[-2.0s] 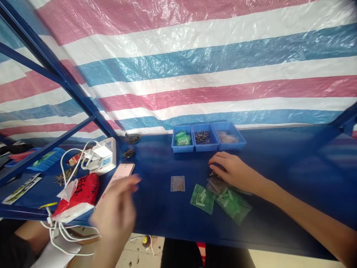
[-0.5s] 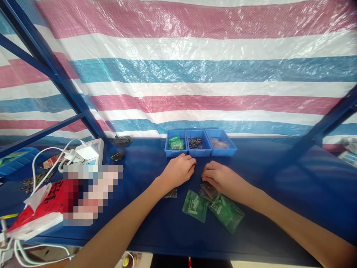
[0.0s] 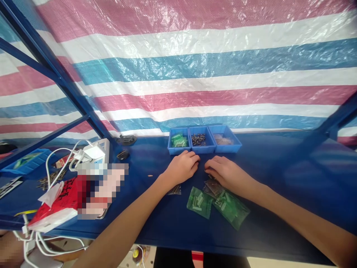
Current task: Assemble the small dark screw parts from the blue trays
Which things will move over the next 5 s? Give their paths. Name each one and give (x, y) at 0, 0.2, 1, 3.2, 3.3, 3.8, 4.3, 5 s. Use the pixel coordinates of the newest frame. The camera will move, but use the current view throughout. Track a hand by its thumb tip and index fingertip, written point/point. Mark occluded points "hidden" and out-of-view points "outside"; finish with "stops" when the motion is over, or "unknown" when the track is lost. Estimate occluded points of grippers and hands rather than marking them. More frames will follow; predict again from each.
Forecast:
left hand: (197, 162)/(199, 162) (197, 164)/(199, 164) (164, 149)/(166, 151) unknown
right hand: (207, 168)/(206, 172) (206, 170)/(204, 173) (206, 171)/(205, 173) (207, 172)/(205, 171) (209, 171)/(205, 172) (208, 173)/(205, 174) (208, 173)/(206, 176) (218, 150)/(213, 149)

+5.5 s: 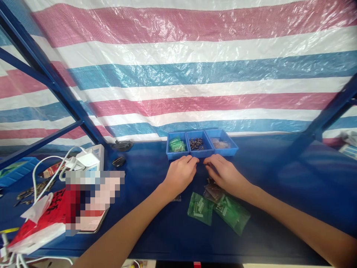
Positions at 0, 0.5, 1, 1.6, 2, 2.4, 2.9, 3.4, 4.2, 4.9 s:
left hand: (196, 165)/(198, 163) (200, 169)/(201, 167) (205, 171)/(204, 166) (204, 165)/(208, 161) (204, 164)/(209, 158) (206, 162)/(207, 169) (193, 159)/(195, 157) (196, 165)/(197, 165) (194, 169)/(198, 168) (195, 169)/(198, 168)
right hand: (208, 165)/(202, 165) (209, 162)/(204, 161) (207, 162)/(204, 164) (207, 163)/(205, 169) (207, 162)/(206, 169) (208, 167)/(205, 164) (205, 147)/(201, 142) (207, 178)/(203, 179) (207, 177)/(205, 180) (208, 172)/(201, 177)

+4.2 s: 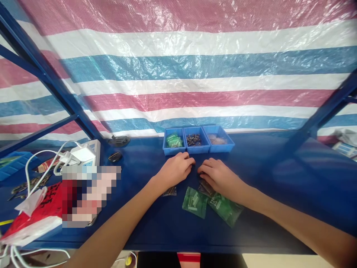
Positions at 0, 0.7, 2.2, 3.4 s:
left hand: (190, 166)/(194, 165) (191, 166)/(195, 165) (199, 167)/(198, 166) (198, 168)/(200, 164)
right hand: (203, 173)/(200, 177) (204, 169)/(196, 173) (202, 164)/(200, 161) (202, 163)/(203, 170)

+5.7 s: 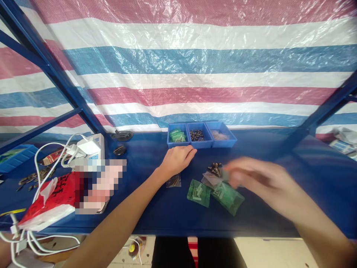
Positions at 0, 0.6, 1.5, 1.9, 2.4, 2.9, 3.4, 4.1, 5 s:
left hand: (195, 150)/(191, 156) (197, 156)/(197, 157) (201, 160)/(198, 160) (201, 159)/(200, 155) (200, 161)/(200, 159) (203, 162)/(201, 161) (208, 165)/(203, 162) (206, 156)/(201, 159) (207, 156)/(205, 158)
right hand: (221, 169)/(221, 174) (212, 166)/(205, 166) (209, 170)/(206, 170) (211, 167)/(204, 168) (219, 160)/(206, 159) (214, 154)/(205, 156) (209, 156)/(205, 156) (207, 157)/(205, 160) (212, 157)/(205, 155)

